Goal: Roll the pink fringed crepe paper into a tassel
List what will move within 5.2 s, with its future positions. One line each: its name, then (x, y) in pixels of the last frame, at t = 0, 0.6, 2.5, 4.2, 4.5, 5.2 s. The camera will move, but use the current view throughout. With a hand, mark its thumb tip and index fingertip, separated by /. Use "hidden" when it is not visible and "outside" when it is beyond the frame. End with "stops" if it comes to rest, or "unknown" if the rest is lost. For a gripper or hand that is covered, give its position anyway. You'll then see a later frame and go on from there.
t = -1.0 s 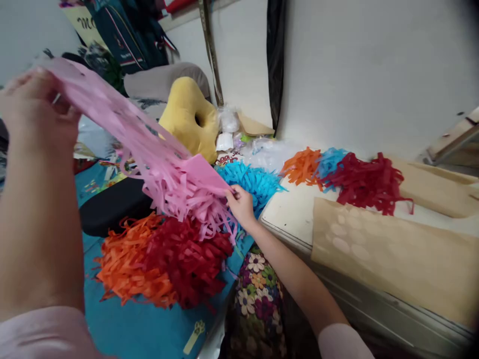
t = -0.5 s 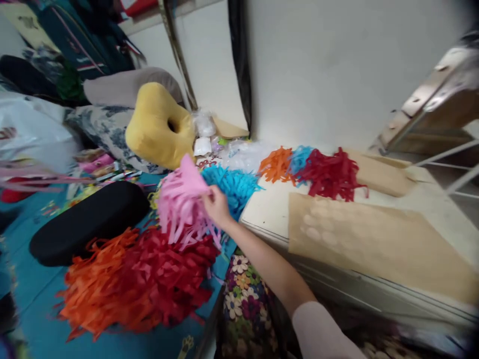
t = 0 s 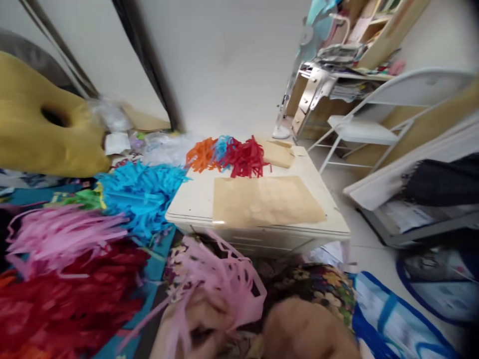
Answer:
pink fringed crepe paper sheet: (213, 284) (292, 276) (286, 263) (264, 195) (253, 192) (261, 202)
left hand: (208, 316)/(211, 309) (287, 276)/(301, 254) (280, 235)/(282, 247) (221, 198)/(226, 167) (259, 228)/(259, 211) (260, 217)/(257, 222)
right hand: outside (303, 260)/(301, 266) (311, 273)/(285, 283) (332, 191)/(329, 183) (263, 232)/(259, 199) (274, 217)/(269, 221)

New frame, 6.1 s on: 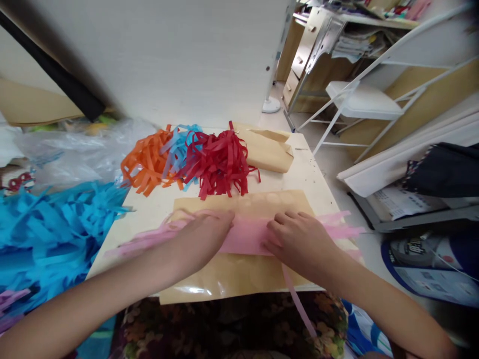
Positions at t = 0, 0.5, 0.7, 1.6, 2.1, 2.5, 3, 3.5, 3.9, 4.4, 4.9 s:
pink fringed crepe paper sheet: (247, 237) (246, 233) (251, 233) (241, 235) (251, 239) (254, 236) (255, 234) (259, 234) (245, 235) (258, 237) (248, 247)
flat brown paper sheet: (241, 247) (241, 247) (241, 247) (241, 247) (241, 247) (241, 247) (241, 247) (241, 247) (248, 249) (248, 250) (247, 259)
left hand: (222, 223)/(224, 234) (238, 218)/(225, 227) (240, 216)/(226, 225) (236, 255)/(233, 263) (237, 225)/(226, 237) (235, 220)/(222, 234) (224, 218)/(223, 222) (239, 217)/(240, 218) (241, 236)/(239, 228) (252, 250)/(256, 233) (237, 273)/(238, 262)
right hand: (267, 236)/(275, 239) (264, 225)/(269, 233) (272, 221)/(279, 232) (247, 261)/(244, 256) (277, 240)/(279, 247) (280, 230)/(291, 246) (278, 226)/(286, 243) (281, 233)/(276, 237) (237, 254)/(248, 218) (241, 306)/(260, 233) (260, 275)/(255, 248)

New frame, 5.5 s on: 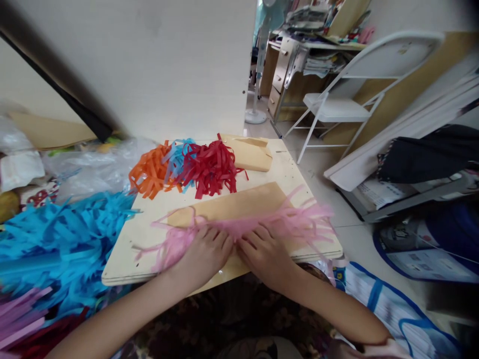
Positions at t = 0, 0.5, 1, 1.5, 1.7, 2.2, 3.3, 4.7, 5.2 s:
left hand: (224, 246)/(225, 246) (221, 236)/(224, 242) (221, 226)/(212, 235) (218, 226)/(213, 233) (213, 228)/(214, 233) (212, 229)/(213, 236) (213, 227)/(214, 232) (244, 289)/(232, 239) (232, 244)/(231, 246)
right hand: (243, 248)/(242, 248) (243, 240)/(249, 240) (255, 230)/(259, 237) (257, 223)/(265, 230) (257, 224)/(264, 229) (231, 234)/(234, 233) (258, 230)/(265, 236) (243, 269)/(254, 232) (247, 244)/(247, 244)

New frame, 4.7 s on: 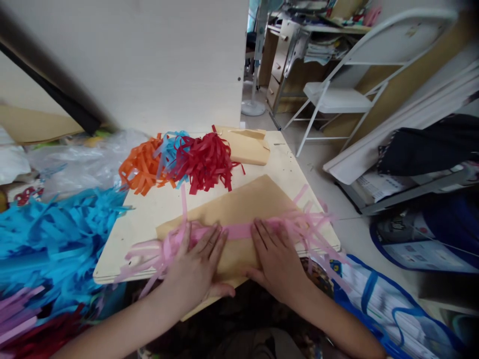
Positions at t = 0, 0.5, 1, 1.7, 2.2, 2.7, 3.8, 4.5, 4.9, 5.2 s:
pink fringed crepe paper sheet: (238, 231) (236, 233) (233, 229) (239, 228) (241, 227) (239, 226) (232, 229) (242, 223) (234, 227) (233, 226)
flat brown paper sheet: (235, 239) (234, 238) (230, 236) (230, 236) (230, 236) (230, 236) (231, 228) (230, 233) (231, 228) (230, 229)
left hand: (239, 286)/(228, 235) (228, 240)/(226, 242) (219, 237)/(222, 240) (211, 227)/(211, 236) (212, 228)/(211, 237) (213, 224)/(210, 233) (228, 242)/(227, 231) (232, 235)/(230, 231) (230, 227)/(225, 230) (219, 224)/(217, 228)
right hand: (239, 265)/(251, 227) (243, 240)/(243, 240) (239, 236)/(241, 239) (255, 223)/(263, 228) (260, 222)/(267, 224) (260, 220)/(267, 223) (243, 243)/(236, 224) (256, 235)/(251, 223) (235, 225)/(237, 227) (243, 224)/(244, 226)

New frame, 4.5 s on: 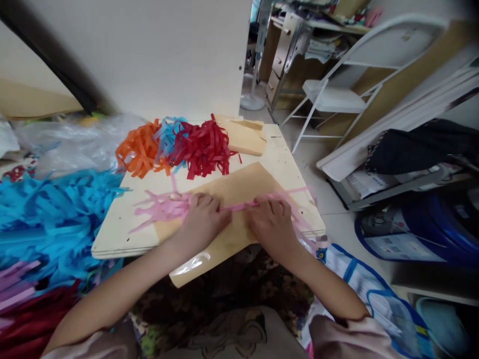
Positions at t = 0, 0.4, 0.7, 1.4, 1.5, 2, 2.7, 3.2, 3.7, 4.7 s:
pink fringed crepe paper sheet: (238, 207) (230, 211) (229, 210) (228, 204) (227, 204) (232, 205) (232, 203) (232, 205) (228, 202) (235, 254)
flat brown paper sheet: (226, 216) (227, 212) (226, 213) (225, 209) (225, 210) (224, 210) (222, 211) (224, 209) (224, 206) (220, 200)
left hand: (228, 218)/(227, 215) (227, 211)/(221, 214) (216, 208)/(213, 212) (219, 206)/(217, 210) (218, 204)/(215, 208) (214, 205)/(209, 209) (215, 199)/(205, 208) (219, 203)/(219, 209) (216, 210)/(218, 206) (209, 251)/(204, 270)
right hand: (251, 218)/(246, 208) (231, 210)/(233, 212) (239, 209)/(239, 211) (231, 207)/(230, 209) (231, 205)/(232, 207) (248, 202)/(251, 205) (251, 199)/(253, 203) (241, 207)/(242, 208) (238, 211)/(232, 201) (270, 240)/(271, 249)

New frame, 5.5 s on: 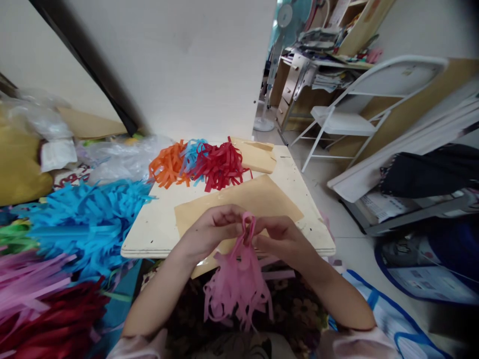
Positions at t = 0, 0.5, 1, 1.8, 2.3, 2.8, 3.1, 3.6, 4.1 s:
pink fringed crepe paper sheet: (241, 271) (240, 254) (241, 255) (240, 253) (243, 252) (252, 277) (271, 283) (258, 278) (239, 267)
left hand: (248, 228)/(247, 223) (240, 224)/(240, 227) (239, 225)/(239, 225) (245, 221)/(253, 208) (240, 214)/(248, 206) (239, 240)/(237, 238) (232, 255)/(230, 262) (228, 253)/(233, 247) (223, 257)/(235, 242)
right hand: (248, 239)/(247, 243) (243, 229)/(240, 234) (241, 228)/(238, 232) (245, 226)/(245, 230) (245, 224)/(244, 227) (244, 242)/(246, 249) (254, 259)/(255, 264) (250, 255)/(256, 261) (237, 263)/(235, 264)

